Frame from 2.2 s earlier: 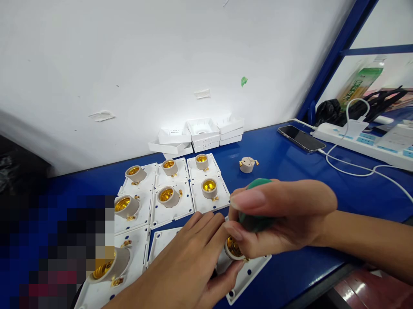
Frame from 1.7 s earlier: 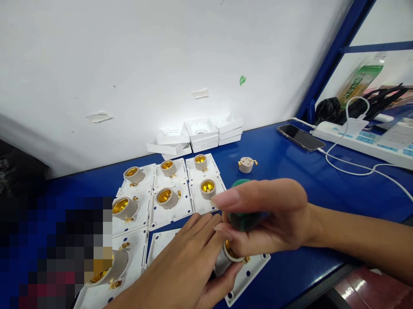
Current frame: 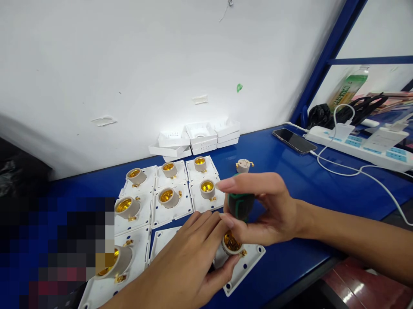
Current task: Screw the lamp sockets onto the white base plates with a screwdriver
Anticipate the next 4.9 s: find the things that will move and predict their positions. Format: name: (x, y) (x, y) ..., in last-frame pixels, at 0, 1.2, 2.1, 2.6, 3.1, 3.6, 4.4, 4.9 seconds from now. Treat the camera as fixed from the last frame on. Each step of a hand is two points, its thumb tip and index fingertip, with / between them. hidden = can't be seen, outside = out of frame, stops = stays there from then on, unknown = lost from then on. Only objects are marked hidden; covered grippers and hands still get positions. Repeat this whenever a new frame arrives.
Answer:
green and black screwdriver: (240, 209) (242, 204) (239, 198) (237, 201) (239, 196) (236, 199) (247, 216) (247, 226)
left hand: (232, 255)/(242, 238) (231, 256)/(242, 241) (233, 257)/(242, 240) (230, 257)/(240, 240) (234, 255)/(240, 234) (231, 257)/(240, 237) (233, 254)/(236, 245) (233, 254)/(240, 237)
right hand: (228, 222)/(232, 185) (226, 221)/(229, 181) (231, 219)/(220, 173) (229, 230)/(213, 189) (230, 221)/(220, 172) (230, 228)/(207, 183) (234, 252)/(218, 209) (245, 265)/(209, 221)

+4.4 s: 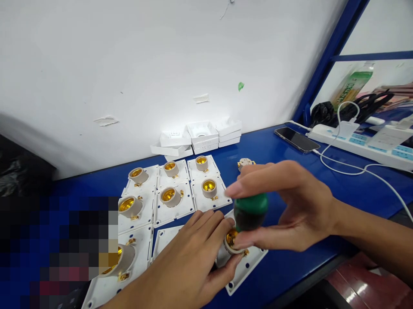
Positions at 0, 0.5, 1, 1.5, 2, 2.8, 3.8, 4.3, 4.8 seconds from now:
green and black screwdriver: (249, 215) (250, 225) (240, 206) (239, 207) (244, 210) (241, 219) (259, 226) (255, 215) (254, 217)
left hand: (235, 253)/(238, 244) (235, 253)/(242, 236) (236, 253)/(239, 243) (237, 254)/(237, 244) (239, 253)/(237, 245) (240, 255)/(240, 242) (240, 256)/(238, 245) stops
right hand: (237, 251)/(220, 207) (247, 264)/(211, 219) (237, 235)/(211, 191) (238, 234)/(212, 197) (242, 240)/(214, 196) (243, 237)/(228, 201) (249, 251)/(226, 208) (238, 236)/(218, 202) (238, 244)/(215, 205)

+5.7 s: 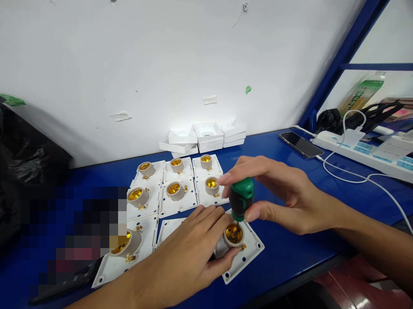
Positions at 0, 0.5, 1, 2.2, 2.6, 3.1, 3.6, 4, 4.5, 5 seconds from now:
green and black screwdriver: (240, 201) (248, 203) (254, 195) (247, 200) (246, 200) (249, 192) (246, 148) (225, 206) (219, 232) (215, 245)
white base plate with lamp socket attached: (237, 243) (237, 243) (238, 248) (238, 251) (238, 251) (238, 250) (272, 248) (186, 250) (163, 238) (146, 228)
left hand: (239, 249)/(237, 236) (240, 248)/(238, 234) (236, 253)/(240, 239) (231, 253)/(244, 232) (233, 255)/(243, 236) (238, 250)/(241, 237) (277, 263)/(272, 246) (178, 279)/(175, 230) unknown
right hand: (247, 231)/(221, 186) (251, 234)/(234, 198) (259, 222)/(234, 175) (257, 222)/(221, 188) (257, 222)/(221, 188) (245, 233)/(230, 175) (253, 130)/(250, 123) (222, 190)/(213, 170) (216, 211)/(201, 190) (217, 223)/(198, 200)

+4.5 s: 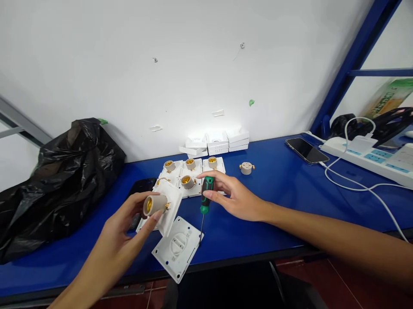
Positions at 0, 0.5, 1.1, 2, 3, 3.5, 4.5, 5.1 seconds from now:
green and black screwdriver: (205, 204) (200, 209) (205, 200) (233, 171) (232, 181) (237, 182) (236, 190) (236, 190)
white base plate with lamp socket attached: (174, 206) (166, 201) (169, 206) (188, 209) (179, 208) stops
white square base plate: (177, 248) (177, 248) (179, 241) (222, 210) (223, 214) (223, 217) (219, 212) (222, 211)
right hand: (205, 192)/(198, 178) (202, 196)/(194, 184) (204, 193)/(193, 179) (229, 161)/(230, 157) (222, 171)/(226, 172) (225, 167)/(230, 172) (236, 159)/(236, 159) (248, 173)/(244, 167)

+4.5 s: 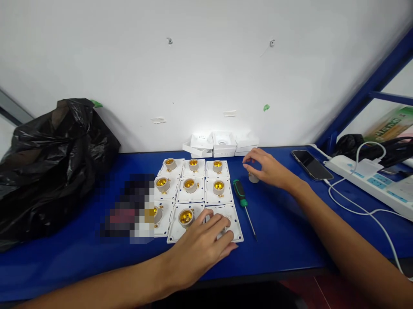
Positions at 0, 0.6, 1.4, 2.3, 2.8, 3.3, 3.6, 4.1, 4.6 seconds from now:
green and black screwdriver: (243, 201) (243, 201) hidden (253, 204) (259, 205) (267, 164) (267, 175) (267, 191) (274, 194)
white square base plate: (224, 224) (229, 225) (232, 231) stops
ceramic lamp socket with brass insert: (254, 176) (254, 175) (229, 201) (221, 206) (221, 209) (222, 223) (221, 225) (222, 230) (222, 232)
left hand: (235, 242)/(230, 243) (247, 243)/(236, 241) (230, 218)/(236, 207) (224, 214)/(230, 206) (223, 216)/(234, 208) (232, 226)/(238, 217) (230, 227)/(234, 226) (229, 231)/(235, 233) (231, 231)/(236, 233)
right hand: (244, 167)/(244, 167) (254, 184)/(251, 176) (227, 215)/(228, 211) (245, 190)/(241, 188) (263, 202)/(248, 201) (268, 170)/(270, 170) (271, 181)/(273, 179) (274, 195)/(268, 190) (285, 197)/(276, 192)

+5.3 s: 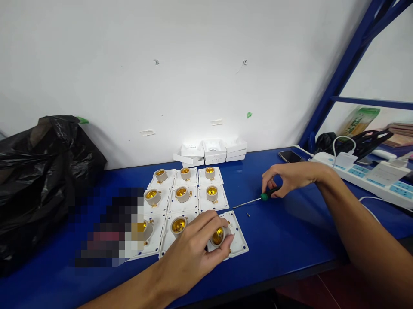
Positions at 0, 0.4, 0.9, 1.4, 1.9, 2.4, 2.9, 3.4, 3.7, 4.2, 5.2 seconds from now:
green and black screwdriver: (264, 197) (257, 196) (230, 158) (224, 163) stops
white square base plate: (229, 236) (229, 236) (229, 236) (229, 235) (235, 258) (231, 243) (230, 242) (234, 236) (229, 231) (224, 234) (223, 233)
ceramic lamp socket with brass insert: (219, 236) (219, 237) (217, 228) (222, 229) (231, 247) (229, 234) (228, 230) (240, 235) (232, 236) (221, 236) (221, 226)
left hand: (226, 234)/(231, 235) (226, 234)/(231, 237) (226, 229)/(229, 223) (232, 234)/(231, 217) (222, 260)/(251, 240) (209, 252)/(241, 225) (244, 259)/(245, 225) (231, 266)/(256, 235) (205, 264)/(249, 241) (219, 247)/(235, 237) (231, 239)/(224, 225)
right hand: (274, 200)/(265, 197) (265, 199)/(257, 197) (229, 160)/(224, 163) (221, 163)/(221, 158) (219, 164)/(218, 159) (220, 167)/(224, 167) stops

